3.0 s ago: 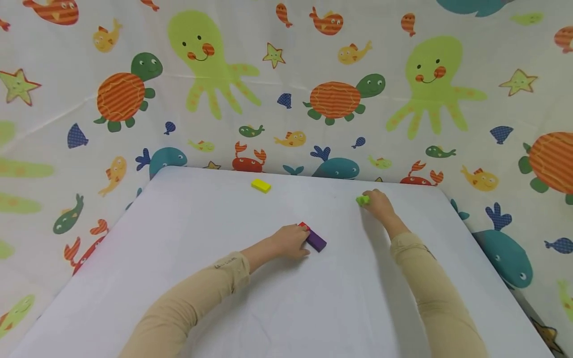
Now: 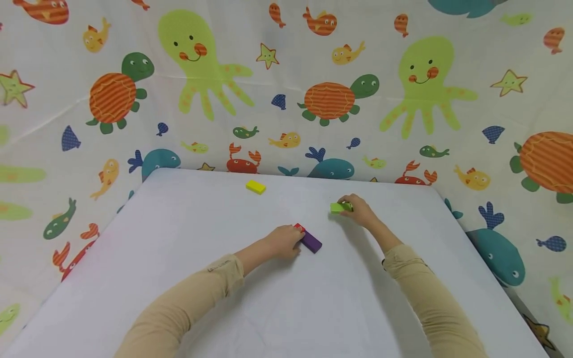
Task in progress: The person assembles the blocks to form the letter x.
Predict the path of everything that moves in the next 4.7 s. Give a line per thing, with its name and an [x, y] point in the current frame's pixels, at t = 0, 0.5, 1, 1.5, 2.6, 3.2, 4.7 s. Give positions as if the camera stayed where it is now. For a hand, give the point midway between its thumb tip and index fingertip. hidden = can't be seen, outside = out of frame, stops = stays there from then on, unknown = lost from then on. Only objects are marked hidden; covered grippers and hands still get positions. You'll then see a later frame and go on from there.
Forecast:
light green rectangular block: [340, 207] [327, 205] [322, 204] [316, 205] [308, 213] [305, 216] [307, 219]
right hand: [335, 209] [320, 206] [316, 203] [314, 200] [305, 207] [304, 210] [305, 214]

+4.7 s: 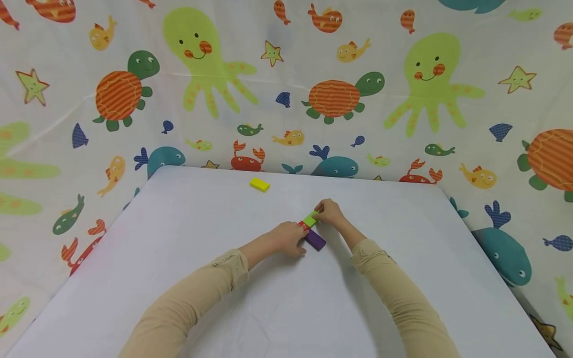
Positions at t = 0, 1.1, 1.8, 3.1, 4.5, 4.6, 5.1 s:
left hand: [301, 244] [304, 242] [299, 230] [263, 188] stops
right hand: [310, 214] [312, 214] [317, 215] [300, 236] stops

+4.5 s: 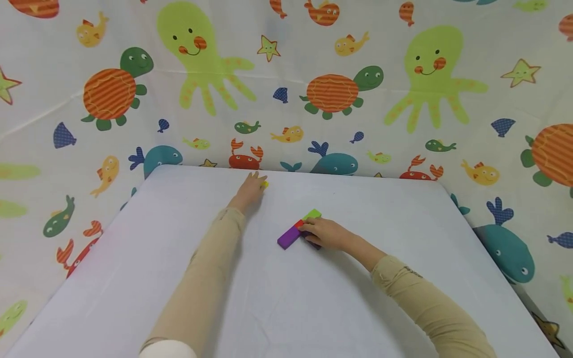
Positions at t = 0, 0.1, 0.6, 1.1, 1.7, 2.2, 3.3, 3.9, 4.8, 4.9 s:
yellow rectangular block: [264, 184] [264, 184] [265, 185] [264, 186] [262, 188] [269, 192] [283, 209] [287, 211] stops
left hand: [261, 182] [261, 180] [259, 184] [257, 186] [255, 187] [264, 191] [281, 209] [286, 213] [286, 217] [285, 218]

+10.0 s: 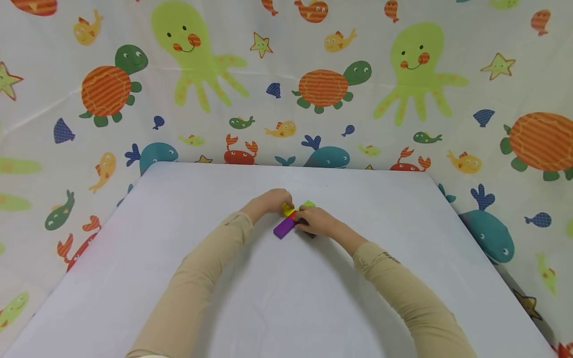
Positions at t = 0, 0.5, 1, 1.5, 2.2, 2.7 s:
left hand: [283, 212] [284, 213] [285, 213] [287, 211] [283, 207] [279, 201]

